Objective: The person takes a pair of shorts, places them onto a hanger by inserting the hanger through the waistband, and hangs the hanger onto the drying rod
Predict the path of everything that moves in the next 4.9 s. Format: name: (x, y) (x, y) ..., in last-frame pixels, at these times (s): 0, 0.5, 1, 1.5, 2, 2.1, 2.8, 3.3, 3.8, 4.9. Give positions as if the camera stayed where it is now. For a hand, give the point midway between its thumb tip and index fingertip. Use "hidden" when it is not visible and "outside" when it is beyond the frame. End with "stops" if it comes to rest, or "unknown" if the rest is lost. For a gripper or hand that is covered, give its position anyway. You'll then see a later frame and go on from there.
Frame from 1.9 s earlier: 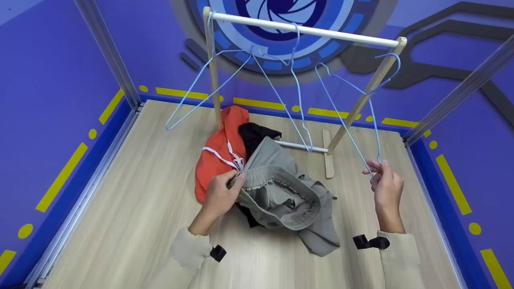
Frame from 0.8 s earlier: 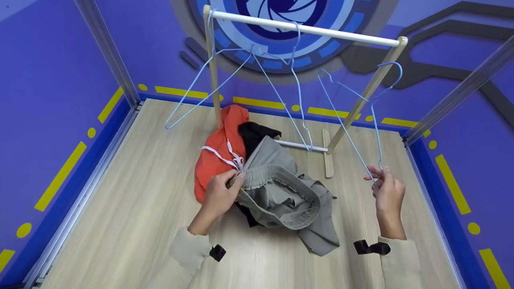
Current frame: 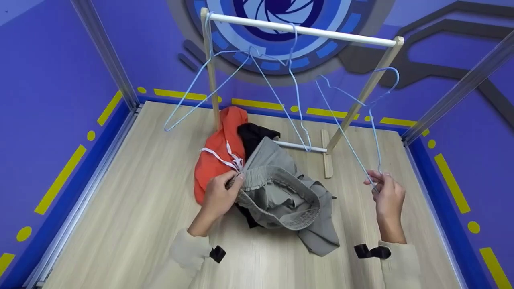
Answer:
blue wire hanger: (357, 124) (353, 134) (349, 138) (349, 143) (351, 145) (351, 146) (351, 149) (341, 153) (334, 159) (329, 177)
right hand: (378, 176) (378, 184) (376, 188) (378, 192) (381, 195) (381, 196) (382, 197) (375, 201) (371, 208) (363, 228)

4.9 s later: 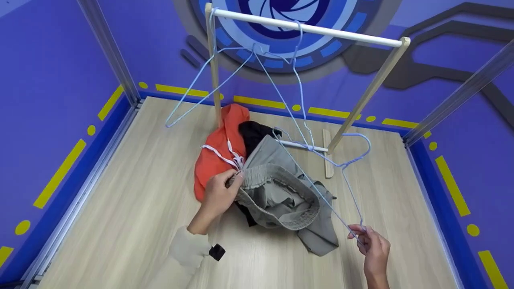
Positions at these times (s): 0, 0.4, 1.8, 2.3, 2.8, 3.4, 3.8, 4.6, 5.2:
blue wire hanger: (330, 177) (327, 185) (316, 204) (307, 205) (292, 203) (287, 201) (285, 199) stops
left hand: (243, 183) (242, 183) (235, 174) (238, 176) (244, 179) (253, 182) (259, 181) (256, 178) (262, 192)
right hand: (363, 229) (363, 235) (377, 235) (369, 230) (355, 226) (351, 223) (348, 221) (344, 220) (352, 219)

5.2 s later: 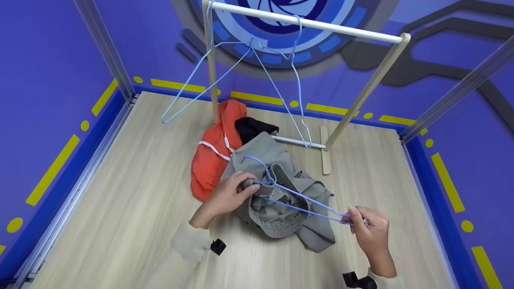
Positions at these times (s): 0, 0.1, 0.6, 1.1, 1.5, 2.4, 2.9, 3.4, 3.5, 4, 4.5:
blue wire hanger: (281, 195) (281, 195) (280, 195) (278, 194) (279, 191) (279, 191) (279, 191) (278, 191) (276, 189) stops
left hand: (260, 189) (260, 189) (255, 191) (254, 189) (254, 184) (254, 184) (253, 184) (252, 182) (250, 182) stops
right hand: (350, 216) (351, 216) (347, 216) (338, 216) (323, 214) (311, 205) (307, 204) (311, 206) (312, 206) (331, 198) (348, 194)

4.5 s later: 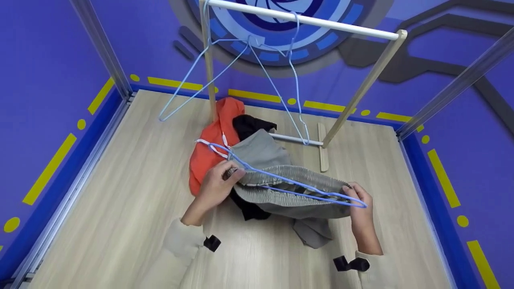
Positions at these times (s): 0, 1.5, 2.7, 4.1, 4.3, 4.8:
gray shorts: (288, 191) (292, 192) (290, 194) (282, 193) (281, 194) (276, 193)
blue wire hanger: (273, 183) (281, 181) (284, 185) (279, 185) (278, 185) (273, 182)
left hand: (245, 178) (245, 181) (250, 186) (255, 183) (256, 182) (251, 179)
right hand: (346, 190) (358, 183) (358, 184) (329, 186) (324, 185) (315, 197)

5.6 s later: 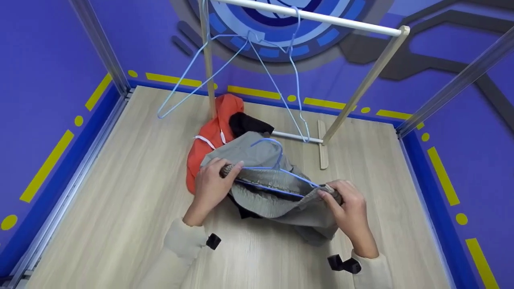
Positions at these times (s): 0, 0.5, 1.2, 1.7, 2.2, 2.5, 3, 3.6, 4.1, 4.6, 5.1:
gray shorts: (275, 191) (277, 191) (279, 191) (283, 190) (286, 191) (289, 190) (286, 191) (292, 191) (295, 191) stops
blue wire hanger: (276, 180) (280, 180) (282, 179) (285, 176) (287, 175) (287, 172) (291, 175) (304, 170) (310, 169) (308, 170) (302, 172)
left hand: (242, 171) (231, 168) (229, 177) (230, 176) (229, 173) (230, 173) (234, 174) (222, 162) (217, 162) (225, 162) (239, 170)
right hand: (324, 194) (330, 194) (331, 191) (339, 189) (351, 189) (356, 189) (338, 192) (352, 190) (359, 189) (358, 191) (352, 191)

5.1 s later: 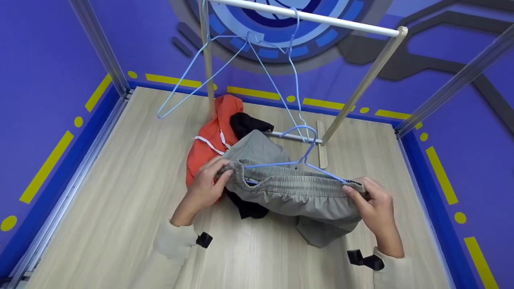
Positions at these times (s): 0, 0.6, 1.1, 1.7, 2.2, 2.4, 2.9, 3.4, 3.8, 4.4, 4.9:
gray shorts: (294, 191) (297, 192) (296, 193) (295, 194) (294, 195) (297, 196) (304, 193) (306, 189) (315, 186) (321, 179) (327, 173)
blue wire hanger: (299, 173) (299, 174) (303, 176) (305, 180) (310, 180) (313, 180) (324, 174) (334, 168) (347, 163) (357, 156) (365, 149)
left hand: (237, 171) (231, 172) (232, 170) (236, 173) (243, 172) (245, 170) (244, 171) (242, 180) (242, 187) (247, 192) (249, 200)
right hand: (348, 191) (365, 193) (359, 197) (348, 206) (355, 214) (359, 215) (365, 213) (371, 213) (377, 212) (383, 207) (386, 200)

